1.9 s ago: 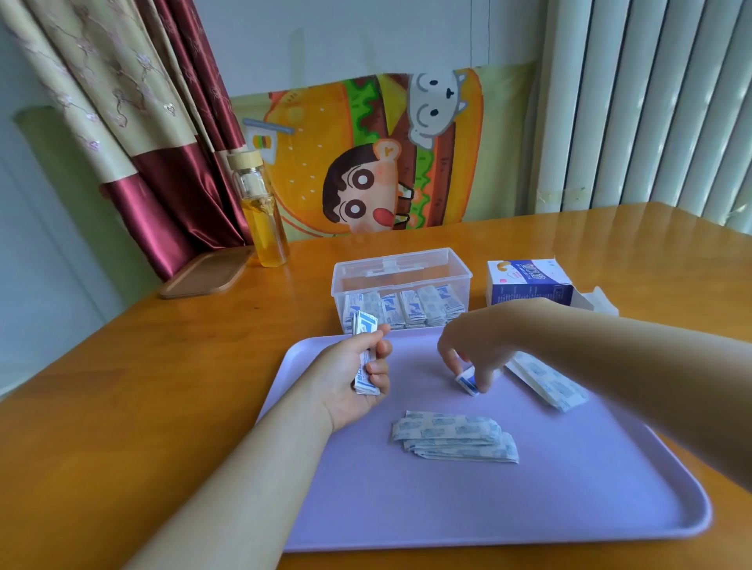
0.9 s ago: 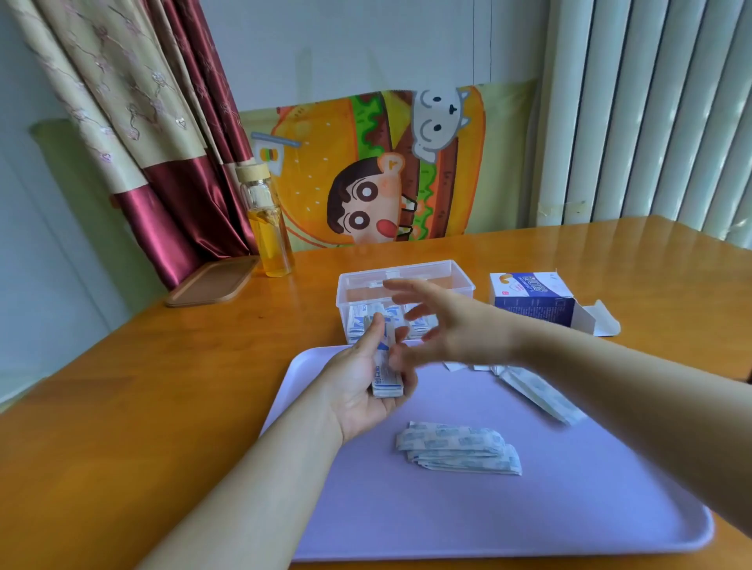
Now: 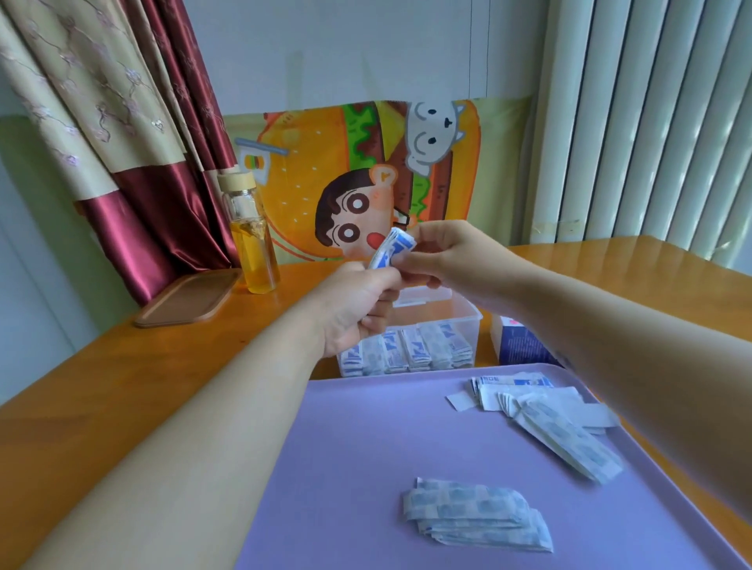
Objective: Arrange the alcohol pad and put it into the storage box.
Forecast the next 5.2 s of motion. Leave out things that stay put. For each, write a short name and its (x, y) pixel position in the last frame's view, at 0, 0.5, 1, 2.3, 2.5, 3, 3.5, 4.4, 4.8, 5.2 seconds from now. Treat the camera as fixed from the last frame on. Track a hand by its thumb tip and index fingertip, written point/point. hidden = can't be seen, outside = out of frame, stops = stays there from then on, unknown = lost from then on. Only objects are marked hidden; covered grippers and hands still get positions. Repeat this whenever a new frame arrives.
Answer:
stack of blue-printed alcohol pads: (389, 253) (396, 303) (392, 332) (395, 347) stops
single blue-printed alcohol pad: (389, 253) (398, 305) (392, 335) hidden hidden hidden hidden hidden hidden hidden
stack of pale patterned packets: (476, 515) hidden hidden (488, 512) (475, 512) (373, 463) (382, 462) (278, 485) (242, 469) (254, 482)
bunch of pale patterned packets: (566, 437) (566, 437) (566, 437) (556, 450) (540, 467) (465, 456) (468, 463) stops
few blue-printed alcohol pads: hidden hidden hidden hidden hidden hidden hidden (368, 514) (269, 477) (283, 464)
left hand: (401, 283)/(398, 276) (350, 306)/(379, 323) (369, 328)/(374, 342) (487, 520)/(488, 468) (484, 529)/(474, 482) (399, 441)/(415, 433) (396, 437)/(419, 427) (297, 439)/(307, 413) (262, 430)/(268, 414) (278, 440)/(282, 425)
right hand: (389, 261)/(389, 266) (404, 300)/(404, 303) (394, 328)/(402, 324) (539, 471)/(541, 432) (518, 485)/(521, 443) (438, 445)/(446, 431) (402, 413)/(413, 422) (319, 460)/(335, 435) (340, 491)/(344, 472) (327, 536)/(340, 489)

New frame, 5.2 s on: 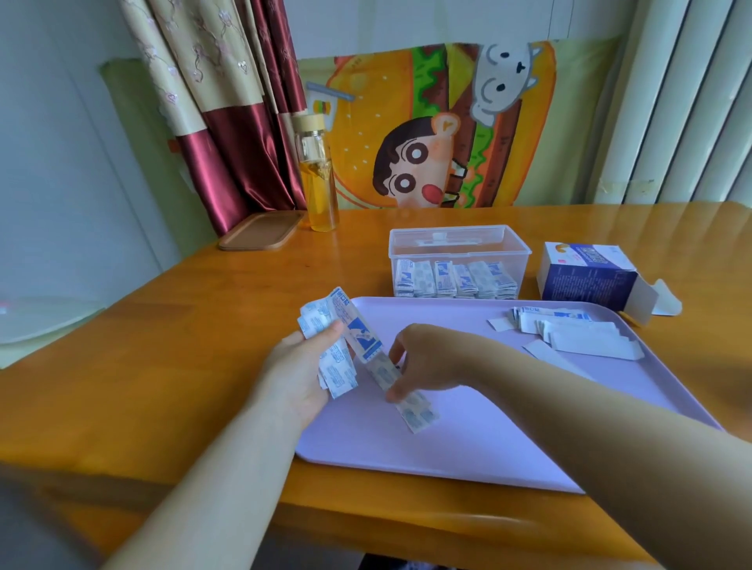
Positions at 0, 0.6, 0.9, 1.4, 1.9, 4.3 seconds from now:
stack of pale patterned packets: (329, 347) (346, 349) (409, 369) (447, 361) (443, 310) (423, 271)
few blue-printed alcohol pads: (356, 326) (403, 372) (403, 372) (403, 372) (403, 372) hidden
left hand: (346, 323)/(350, 313) (348, 314)/(362, 311) (406, 323)/(432, 327) (467, 333)/(494, 330) (467, 306)/(482, 302) (402, 236)/(414, 253)
right hand: (381, 397)/(391, 372) (406, 325)/(435, 332) (388, 342)/(401, 299) (425, 405)/(404, 297) (459, 277)/(435, 267) (434, 239)/(429, 245)

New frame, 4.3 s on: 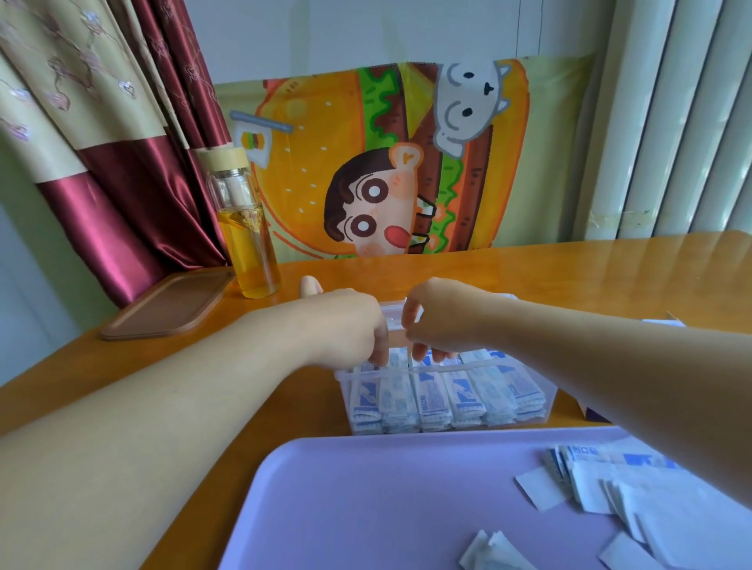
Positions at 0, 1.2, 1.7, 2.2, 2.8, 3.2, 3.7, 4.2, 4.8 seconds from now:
bunch of pale patterned packets: (496, 555) (496, 555) (556, 556) (559, 503) (567, 474) (571, 470) (443, 492) (395, 484) outside
few blue-printed alcohol pads: hidden outside outside outside (336, 529) (306, 544) outside (226, 465) (290, 531)
left hand: (360, 327)/(381, 350) outside outside outside (375, 446)/(405, 418) (375, 459)/(403, 450) (417, 484)/(402, 492) (298, 417)/(293, 458) (325, 511)/(363, 513)
right hand: (409, 326)/(403, 332) outside/(479, 497) outside/(545, 559) (570, 543)/(562, 513) (557, 501)/(551, 480) (547, 512)/(540, 475) (408, 556)/(402, 539) (358, 528)/(362, 545) outside/(500, 513)

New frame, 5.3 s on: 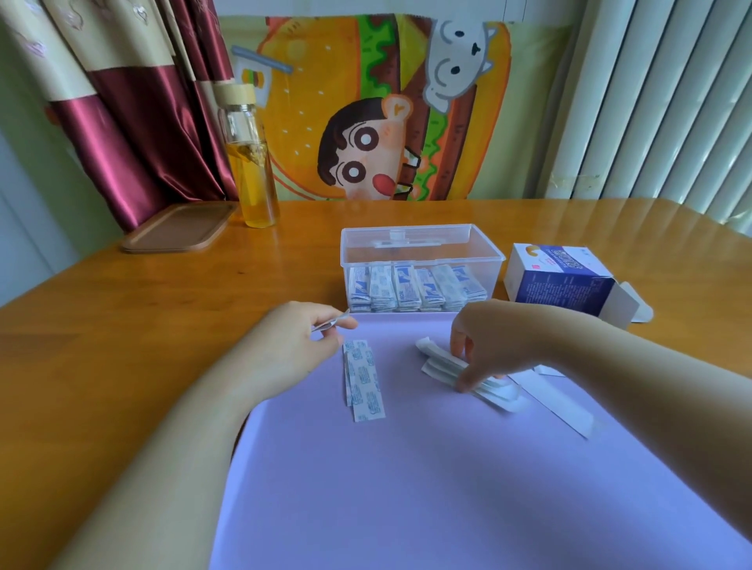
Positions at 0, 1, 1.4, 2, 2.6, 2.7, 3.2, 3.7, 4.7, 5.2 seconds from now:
bunch of pale patterned packets: (470, 375) (404, 341) (391, 341) (380, 373) (377, 380) stops
few blue-printed alcohol pads: (330, 322) (333, 318) (338, 320) (323, 325) (347, 341) (363, 349) (391, 264) (436, 220) (409, 284) (409, 284)
left hand: (342, 324)/(364, 321) (388, 311)/(391, 313) (392, 326)/(390, 319) (359, 329)/(357, 331) (375, 304)/(383, 310) (390, 307)/(395, 314) (420, 265)/(422, 261) (383, 209)/(412, 221) (395, 243)/(413, 264) (347, 319)/(358, 301)
right hand: (449, 385)/(466, 359) (392, 341)/(383, 335) (394, 325)/(369, 331) (376, 352)/(384, 351) (350, 417)/(348, 259) (341, 417)/(338, 258) (392, 263)/(380, 219) (442, 210)/(438, 212) (419, 238)/(414, 235) (408, 343)/(422, 350)

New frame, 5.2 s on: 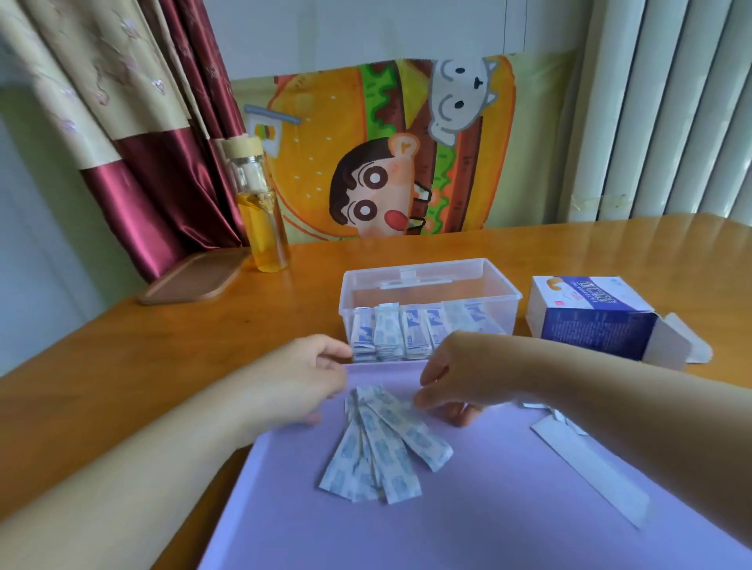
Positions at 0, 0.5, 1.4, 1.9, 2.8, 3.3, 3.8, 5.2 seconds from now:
bunch of pale patterned packets: (383, 444) (391, 448) (369, 389) (424, 423) (423, 275) (459, 263) (465, 315) (464, 323)
left hand: (345, 374)/(357, 352) (360, 396)/(359, 383) (333, 397)/(316, 343) (383, 428)/(404, 368) (429, 286)/(454, 281) (424, 265)/(442, 286) (426, 296)/(427, 304) unknown
right hand: (413, 401)/(432, 407) (382, 438)/(395, 420) (386, 407)/(382, 396) (435, 446)/(438, 426) (433, 250)/(432, 247) (462, 239)/(449, 242) (465, 288)/(449, 285) (488, 253)/(486, 262)

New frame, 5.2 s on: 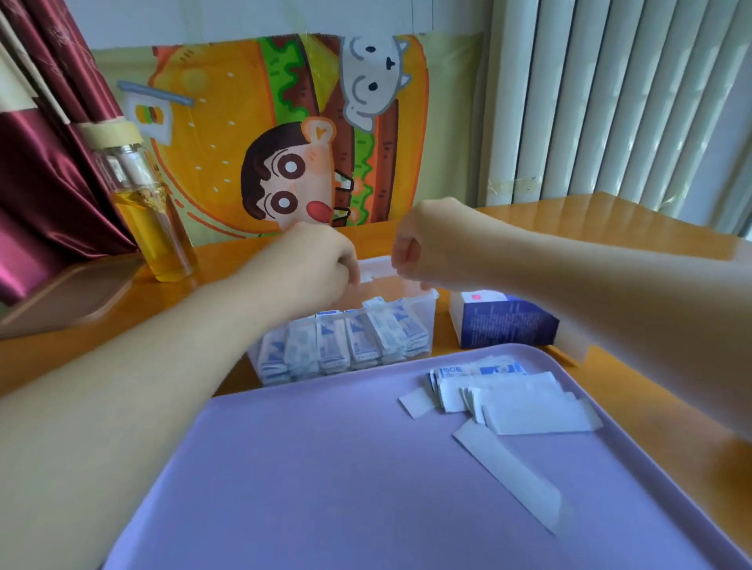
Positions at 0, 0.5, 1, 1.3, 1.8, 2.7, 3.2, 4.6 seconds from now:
single white packet: (511, 476) (508, 476) (422, 521) (424, 533) (419, 557) stops
stack of white packets: (529, 405) (530, 413) (477, 421) (384, 402) (355, 413) (322, 400) (343, 420) (360, 493)
right hand: (401, 255)/(401, 263) (529, 439)/(499, 389) (491, 429)/(500, 412) (406, 391)/(403, 379) (346, 437)/(367, 448) (337, 388)/(345, 418) (335, 410)/(340, 408) (382, 495)/(347, 486)

